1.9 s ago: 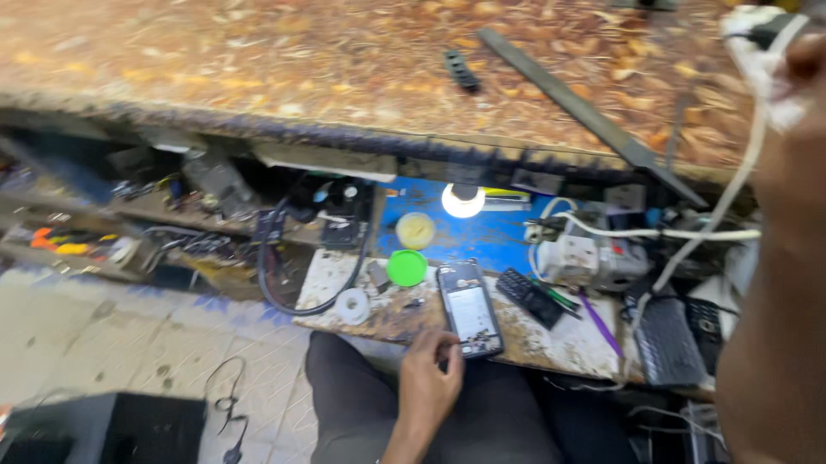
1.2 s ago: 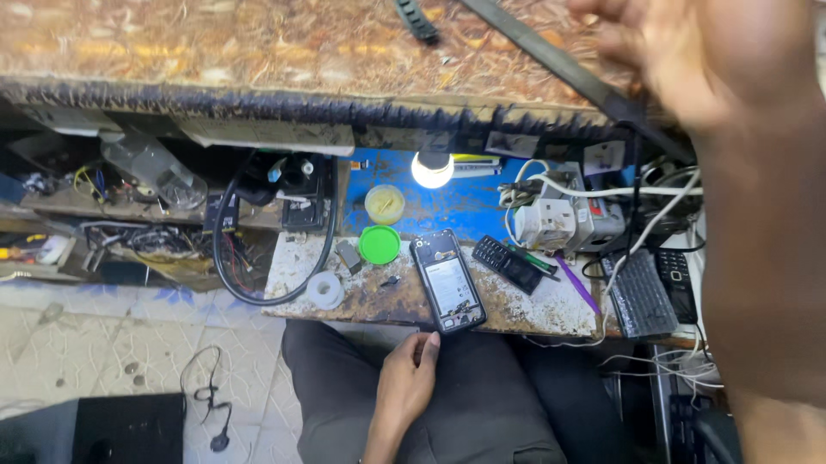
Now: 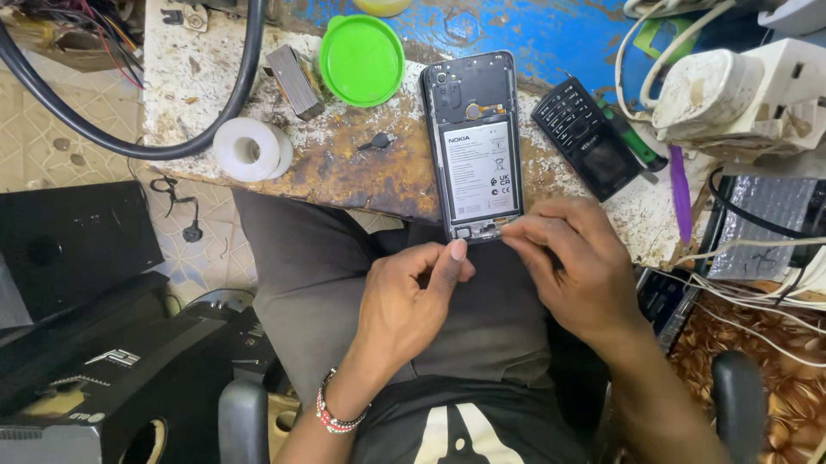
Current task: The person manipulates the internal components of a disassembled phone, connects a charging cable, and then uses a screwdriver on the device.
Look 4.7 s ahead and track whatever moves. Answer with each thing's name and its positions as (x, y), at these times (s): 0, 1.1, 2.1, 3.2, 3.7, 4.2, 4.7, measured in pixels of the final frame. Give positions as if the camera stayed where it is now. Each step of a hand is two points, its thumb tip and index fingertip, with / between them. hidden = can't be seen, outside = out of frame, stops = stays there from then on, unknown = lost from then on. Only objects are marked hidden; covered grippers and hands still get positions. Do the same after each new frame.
left hand: (459, 241)/(470, 277) (464, 245)/(470, 245) (463, 239)/(469, 245) (470, 242)/(466, 245) (471, 231)/(467, 235) stops

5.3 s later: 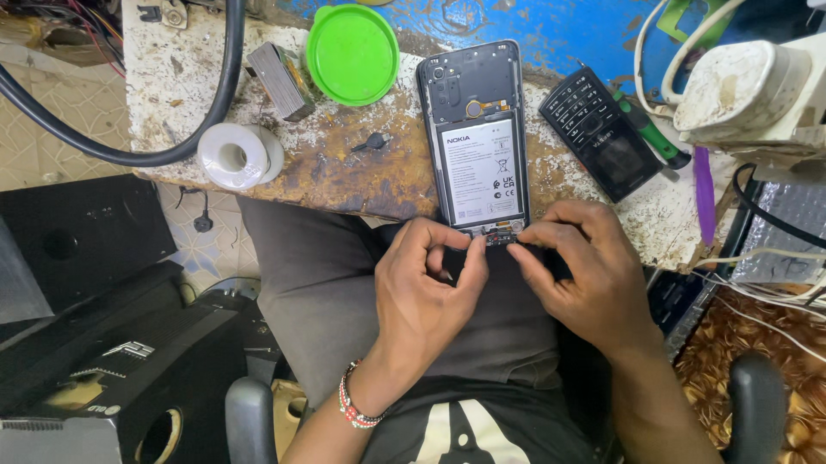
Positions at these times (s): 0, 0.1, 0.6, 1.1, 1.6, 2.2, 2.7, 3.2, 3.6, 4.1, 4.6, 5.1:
opened Nokia smartphone with exposed battery: (475, 140) (475, 141) (473, 140) (475, 141) (473, 145) (473, 171) (485, 177) (443, 240) (366, 308) (316, 359) (335, 342) (335, 338)
left hand: (478, 241)/(460, 247) (477, 241)/(461, 247) (460, 238)/(442, 245) (466, 239)/(454, 275) (445, 237)/(428, 197) (459, 262)/(441, 236) (473, 244)/(453, 196) (426, 337)/(405, 266) (376, 456)/(355, 304) outside/(313, 360) outside/(312, 386) outside/(317, 375)
right hand: (518, 241)/(525, 231) (517, 241)/(524, 232) (512, 239)/(505, 232) (514, 243)/(507, 236) (517, 235)/(536, 204) (515, 247)/(531, 204) (543, 232)/(546, 201) (528, 306)/(511, 263) (490, 404)/(507, 335) outside/(462, 448) (450, 461)/outside (451, 455)/(424, 462)

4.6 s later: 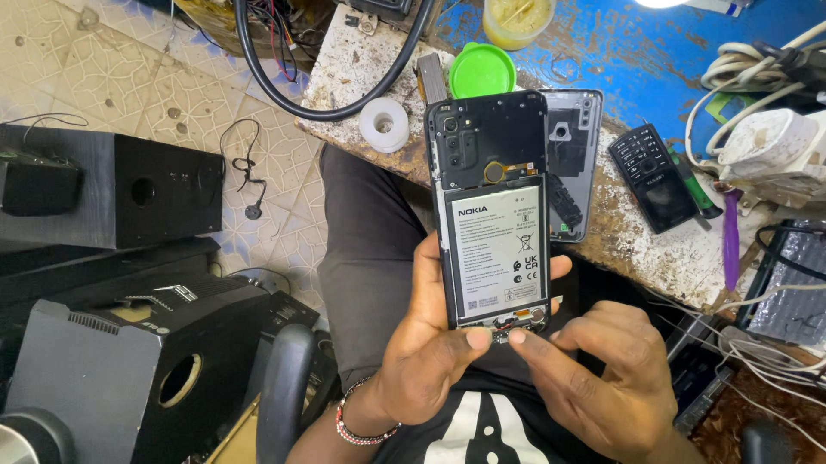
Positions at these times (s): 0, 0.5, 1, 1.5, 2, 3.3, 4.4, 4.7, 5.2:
opened Nokia smartphone with exposed battery: (492, 214) (489, 215) (481, 213) (456, 222) (459, 230) (468, 240) (436, 236) (446, 239) (454, 238)
left hand: (485, 334)/(475, 235) (495, 336)/(477, 231) (506, 332)/(492, 230) (501, 332)/(470, 221) (487, 348)/(471, 236) (480, 352)/(473, 266) (466, 370)/(461, 245) (479, 359)/(461, 252) (464, 371)/(455, 244)
right hand: (536, 341)/(521, 334) (536, 338)/(518, 333) (544, 341)/(523, 322) (509, 315)/(535, 297) (491, 291)/(477, 264) (495, 359)/(464, 306) (534, 343)/(562, 310) (521, 349)/(511, 330) (504, 351)/(505, 337)

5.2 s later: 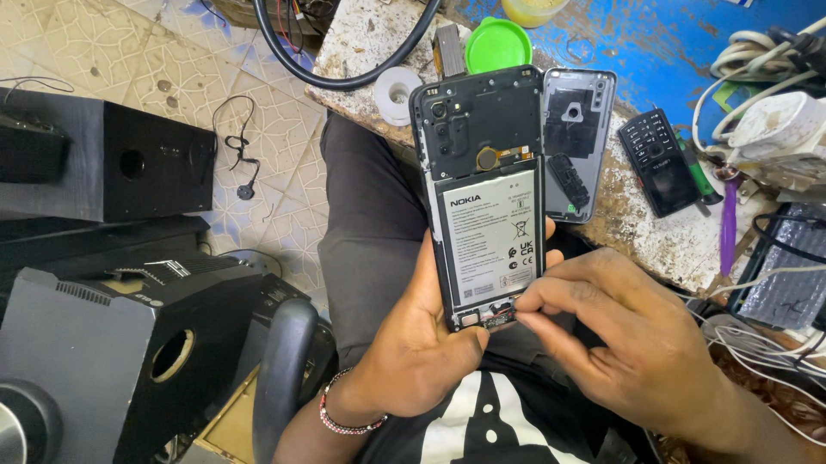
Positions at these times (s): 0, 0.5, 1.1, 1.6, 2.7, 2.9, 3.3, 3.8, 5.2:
opened Nokia smartphone with exposed battery: (483, 201) (483, 202) (491, 199) (475, 191) (457, 184) (467, 188) (473, 186) (445, 180) (446, 185)
left hand: (495, 329)/(483, 208) (487, 330)/(491, 212) (502, 323)/(501, 215) (513, 308)/(498, 218) (500, 297)/(489, 214) (497, 299)/(488, 225) (510, 300)/(494, 227) (485, 286)/(480, 219) (487, 290)/(475, 219)
right hand: (526, 316)/(529, 302) (525, 322)/(523, 299) (540, 315)/(528, 302) (530, 322)/(521, 305) (520, 309)/(497, 293) (514, 297)/(498, 288) (508, 294)/(504, 299) (521, 291)/(489, 299) (505, 306)/(505, 296)

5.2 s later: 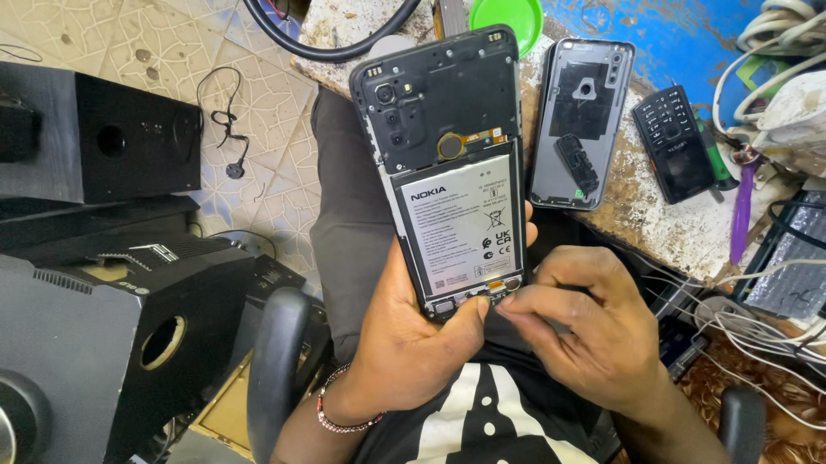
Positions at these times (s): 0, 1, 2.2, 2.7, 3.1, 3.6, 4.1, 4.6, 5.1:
opened Nokia smartphone with exposed battery: (449, 177) (462, 180) (414, 177) (404, 185) (431, 201) (477, 361) (464, 324) (463, 320) (456, 335)
left hand: (495, 297)/(481, 216) (487, 305)/(470, 223) (492, 290)/(495, 210) (497, 283)/(482, 198) (422, 306)/(436, 204) (473, 346)/(488, 302) (448, 312)/(453, 304) (442, 318)/(442, 312) (454, 339)/(445, 324)
right hand: (510, 307)/(511, 297) (517, 299)/(508, 264) (512, 304)/(541, 260) (510, 284)/(483, 256) (530, 257)/(503, 252) (501, 313)/(500, 317) (484, 300)/(471, 273) (467, 316)/(470, 290) (470, 338)/(471, 315)

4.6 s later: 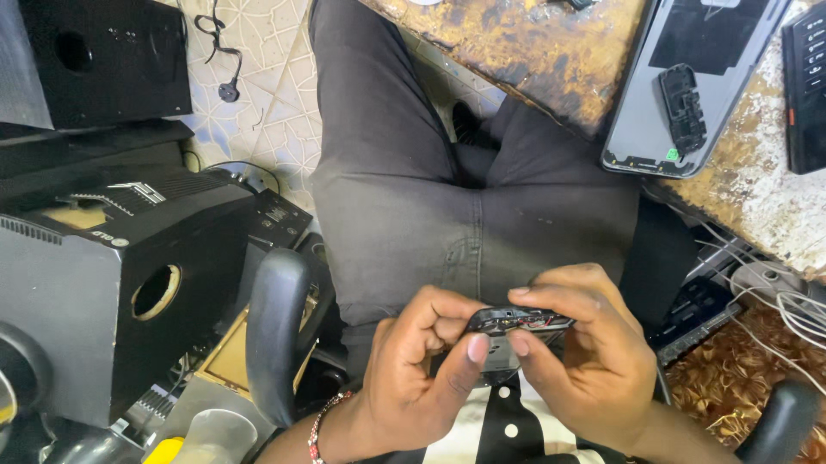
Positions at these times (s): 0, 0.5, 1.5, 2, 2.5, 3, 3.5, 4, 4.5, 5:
opened Nokia smartphone with exposed battery: (510, 339) (499, 359) (495, 409) (498, 406) (493, 365) (498, 331) (492, 326) (492, 328) (498, 332) (499, 334)
left hand: (483, 341)/(480, 322) (498, 370)/(484, 343) (500, 423)/(486, 379) (499, 416)/(491, 370) (493, 368)/(475, 342) (480, 329)/(469, 316) (486, 313)/(473, 305) (487, 313)/(475, 306) (493, 335)/(479, 318) (491, 334)/(481, 315)
right hand: (515, 331)/(519, 294) (517, 364)/(521, 332) (525, 415)/(520, 385) (519, 411)/(520, 383) (515, 373)/(511, 338) (503, 334)/(519, 288) (507, 300)/(497, 306) (513, 303)/(499, 307) (515, 328)/(514, 297) (520, 326)/(513, 326)

